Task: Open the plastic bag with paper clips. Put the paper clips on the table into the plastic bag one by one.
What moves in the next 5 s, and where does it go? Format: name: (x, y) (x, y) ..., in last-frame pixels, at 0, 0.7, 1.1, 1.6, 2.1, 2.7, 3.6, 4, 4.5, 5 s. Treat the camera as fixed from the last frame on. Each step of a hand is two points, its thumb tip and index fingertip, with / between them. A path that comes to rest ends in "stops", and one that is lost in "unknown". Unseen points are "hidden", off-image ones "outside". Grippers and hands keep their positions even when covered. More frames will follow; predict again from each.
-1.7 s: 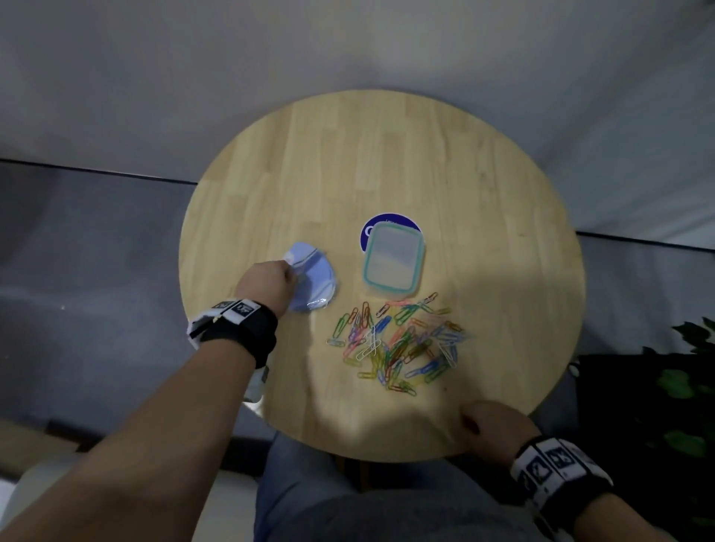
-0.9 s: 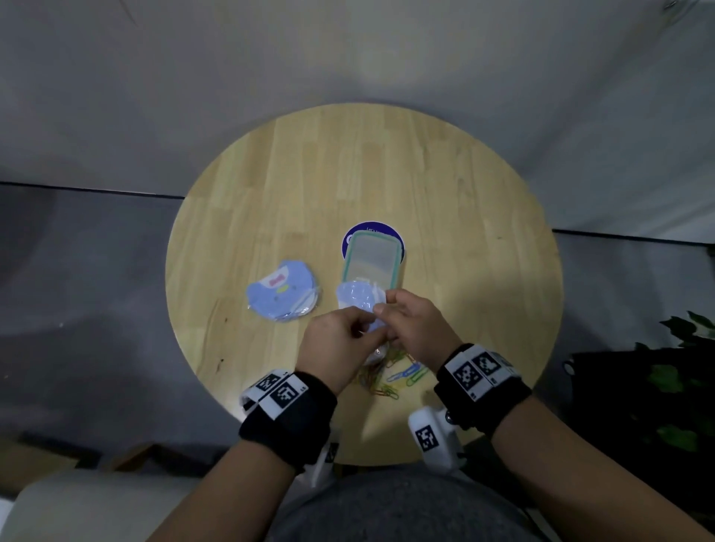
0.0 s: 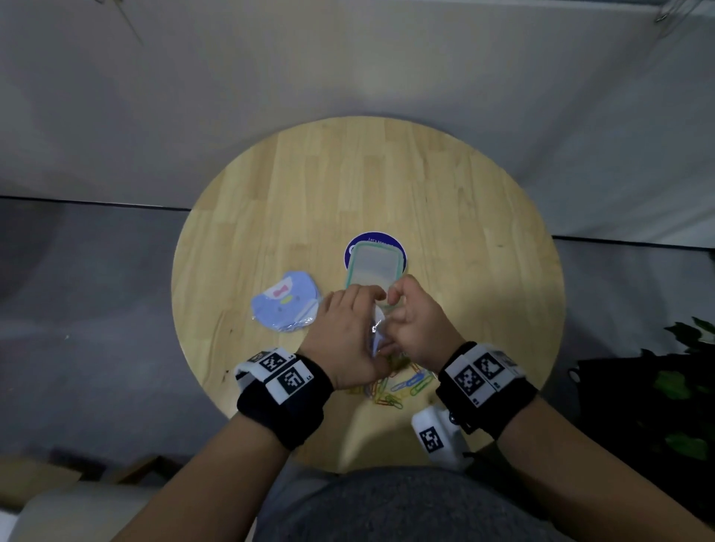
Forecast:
small blue plastic zip bag: (379, 329) (390, 357) (384, 352) (376, 359) (344, 390) (371, 369) (344, 365) (335, 371) (371, 351) (387, 330)
colorful paper clips: (400, 383) (400, 383) (400, 383) (400, 383) (383, 360) (401, 360) (386, 362) (377, 358) (407, 364) (410, 377)
left hand: (393, 355)/(382, 299) (411, 391)/(389, 306) (394, 378)/(383, 330) (384, 375)/(367, 349) (353, 410)/(340, 369) (389, 391)/(362, 344) (363, 383)/(332, 340) (350, 392)/(323, 346) (392, 370)/(358, 327) (408, 347)/(375, 302)
right hand: (390, 323)/(391, 306) (384, 338)/(375, 336) (401, 352)/(376, 355) (412, 340)/(398, 336) (422, 372)/(413, 336) (411, 334)/(412, 330) (408, 364)/(411, 304) (398, 352)/(400, 339) (414, 316)/(417, 319) (402, 306)/(399, 302)

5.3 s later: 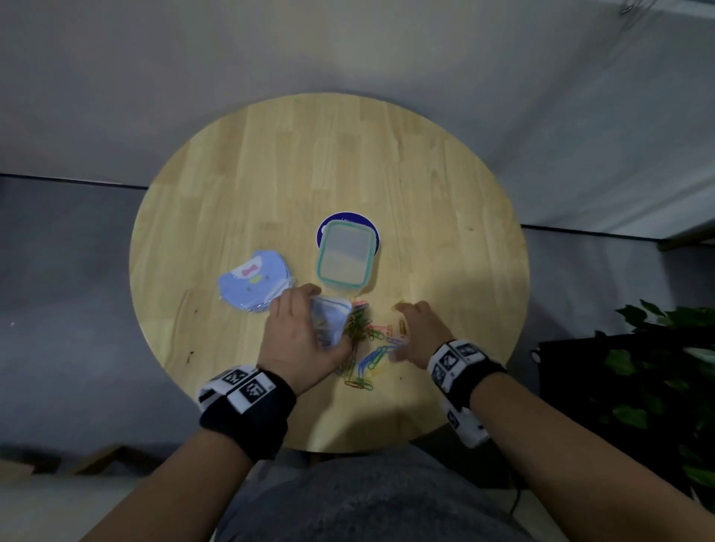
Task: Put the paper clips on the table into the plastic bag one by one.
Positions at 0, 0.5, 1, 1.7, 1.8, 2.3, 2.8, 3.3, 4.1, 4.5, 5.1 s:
small blue plastic zip bag: (330, 321) (308, 339) (341, 320) (352, 298) (345, 300) (305, 318) (319, 329) (358, 301) (354, 280) (320, 307) (313, 314)
colorful paper clips: (366, 341) (347, 339) (374, 332) (370, 350) (370, 350) (349, 333) (355, 328) (372, 253) (363, 336) (363, 336) (346, 327)
left hand: (348, 336)/(318, 294) (325, 355)/(296, 315) (356, 342)/(329, 298) (375, 314)/(339, 271) (368, 313)/(333, 271) (326, 330)/(294, 294) (336, 345)/(309, 306) (373, 320)/(344, 274) (369, 297)/(340, 251) (342, 317)/(310, 278) (334, 328)/(302, 285)
right hand: (390, 356)/(399, 309) (379, 336)/(374, 328) (397, 305)/(392, 304) (377, 264)/(370, 259) (392, 271)/(394, 263) (376, 348)/(365, 304) (375, 324)/(376, 318) (372, 262)/(381, 262) (383, 259)/(380, 262) (391, 349)/(389, 298) (359, 340)/(351, 302)

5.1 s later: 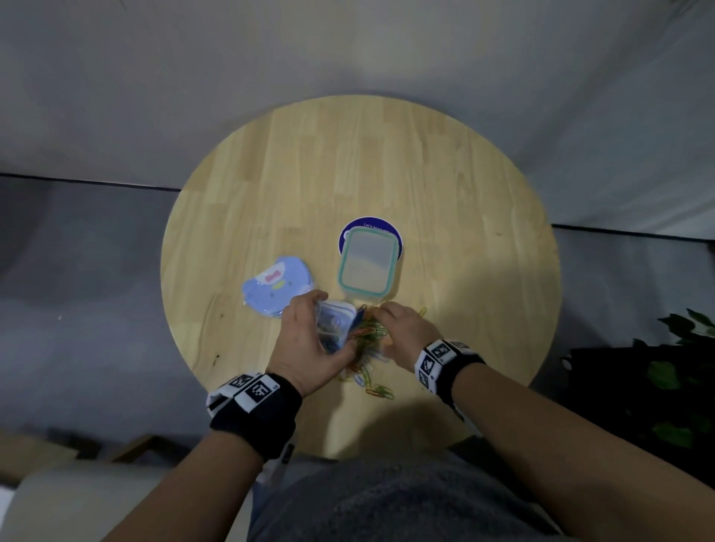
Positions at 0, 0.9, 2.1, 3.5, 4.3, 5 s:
small blue plastic zip bag: (335, 324) (362, 321) (369, 312) (345, 327) (364, 297) (317, 324)
colorful paper clips: (368, 346) (393, 306) (376, 389) (373, 344) (366, 374) (358, 352)
left hand: (356, 339)/(324, 294) (373, 343)/(353, 296) (390, 335)/(354, 287) (364, 347)/(336, 300) (382, 312)/(351, 268) (338, 335)/(304, 298)
right hand: (381, 348)/(373, 309) (403, 307)/(406, 306) (401, 272)/(389, 272) (415, 333)/(410, 333) (378, 276)/(374, 275) (385, 344)/(377, 329)

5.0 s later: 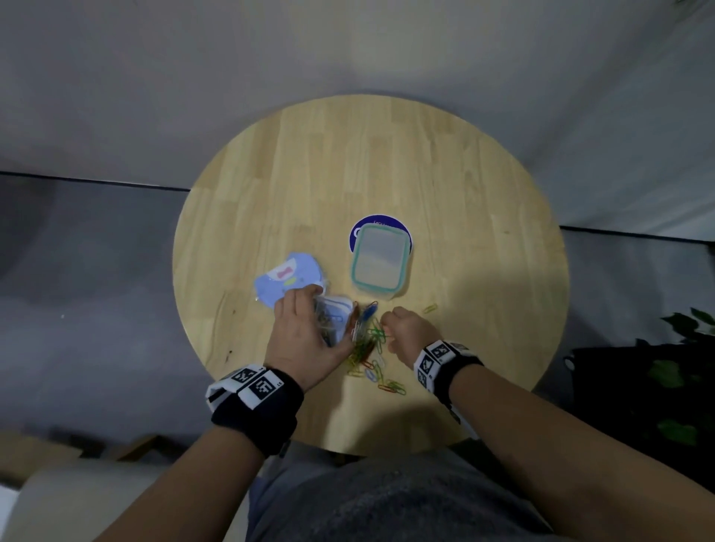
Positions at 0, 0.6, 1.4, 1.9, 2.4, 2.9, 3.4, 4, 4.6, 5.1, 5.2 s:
small blue plastic zip bag: (333, 318) (350, 327) (390, 325) (345, 312) (343, 319) (359, 320) (386, 290) (354, 312) (359, 319) stops
colorful paper clips: (369, 349) (383, 360) (386, 373) (386, 373) (370, 362) (406, 328) (388, 265) (372, 370) stops
left hand: (354, 330)/(320, 293) (367, 344)/(335, 303) (407, 337)/(383, 289) (362, 329)/(331, 287) (360, 336)/(329, 295) (374, 339)/(345, 297) (404, 305)/(375, 259) (369, 326)/(341, 282) (374, 336)/(345, 292) stops
right hand: (397, 341)/(388, 326) (418, 343)/(412, 334) (398, 295)/(406, 308) (396, 370)/(412, 328) (401, 367)/(392, 355) (409, 336)/(411, 333) (389, 278)/(392, 275) (451, 315)/(436, 292) (406, 354)/(409, 349) (409, 349)/(400, 344) (410, 326)/(402, 317)

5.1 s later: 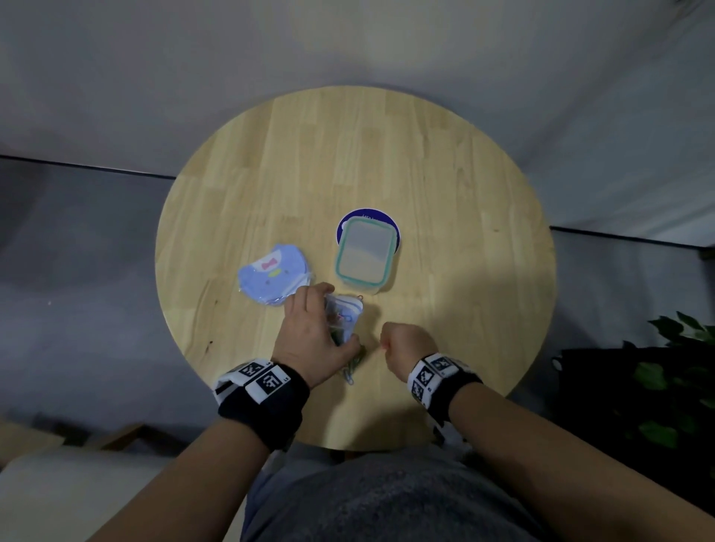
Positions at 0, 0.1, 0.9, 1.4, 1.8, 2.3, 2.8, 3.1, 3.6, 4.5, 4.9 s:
small blue plastic zip bag: (343, 317) (343, 315) (346, 284) (362, 280) (359, 277) (367, 291) (356, 289) (311, 311) (304, 309) (361, 312) (375, 309)
colorful paper clips: (352, 367) (352, 367) (352, 367) (352, 367) (352, 367) (352, 367) (352, 367) (352, 367) (333, 339) (379, 299) (371, 298)
left hand: (354, 337)/(330, 291) (356, 335)/(330, 288) (367, 293)/(341, 254) (379, 296)/(349, 262) (372, 287)/(348, 254) (397, 321)/(345, 242) (371, 316)/(344, 258) (334, 328)/(300, 288) (324, 329)/(297, 288) (364, 343)/(351, 282) (383, 329)/(369, 277)
right hand: (391, 344)/(383, 339) (392, 322)/(384, 312) (342, 270)/(345, 256) (356, 294)/(356, 256) (346, 298)/(343, 267) (377, 284)/(363, 297) (407, 276)/(403, 279) (405, 362)/(418, 357) (351, 369)/(350, 343) (391, 298)/(391, 292) (374, 293)/(373, 284)

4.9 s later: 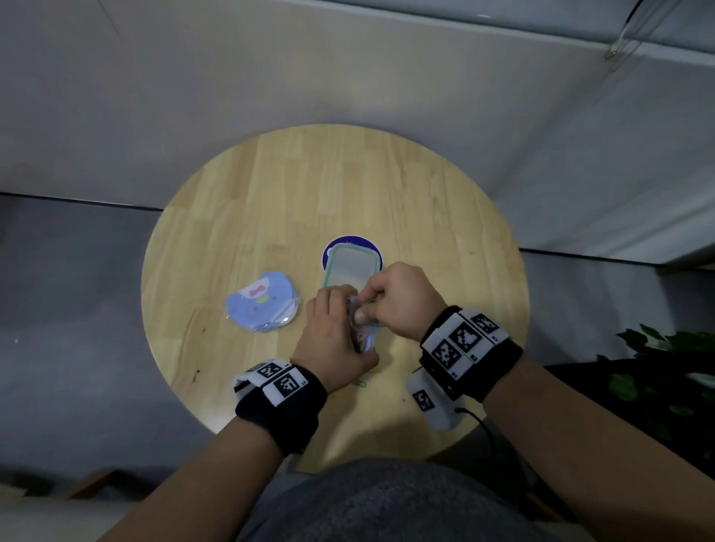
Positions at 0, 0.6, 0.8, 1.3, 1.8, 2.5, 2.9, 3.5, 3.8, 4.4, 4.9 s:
small blue plastic zip bag: (363, 330) (342, 329) (304, 336) (289, 349) (308, 355) (350, 332) (339, 330) (295, 360) (301, 355) (306, 355) (338, 324)
colorful paper clips: (359, 318) (341, 342) (334, 352) (327, 358) (348, 347) (360, 298) (339, 342) (334, 362) (340, 362) (338, 361) (334, 293)
left hand: (371, 349)/(356, 299) (359, 352)/(331, 306) (327, 355)/(293, 315) (302, 373)/(278, 331) (319, 382)/(296, 336) (360, 358)/(336, 311) (355, 348)/(327, 307) (312, 382)/(282, 345) (315, 376)/(287, 337) (317, 378)/(294, 340) (352, 344)/(324, 306)
right hand: (362, 314)/(360, 305) (356, 307)/(355, 303) (369, 335)/(357, 330) (345, 369)/(340, 343) (357, 349)/(361, 346) (357, 291)/(366, 289) (350, 310)/(341, 306) (358, 388)/(348, 343) (369, 372)/(356, 360) (365, 362)/(362, 361) (335, 304)/(337, 298)

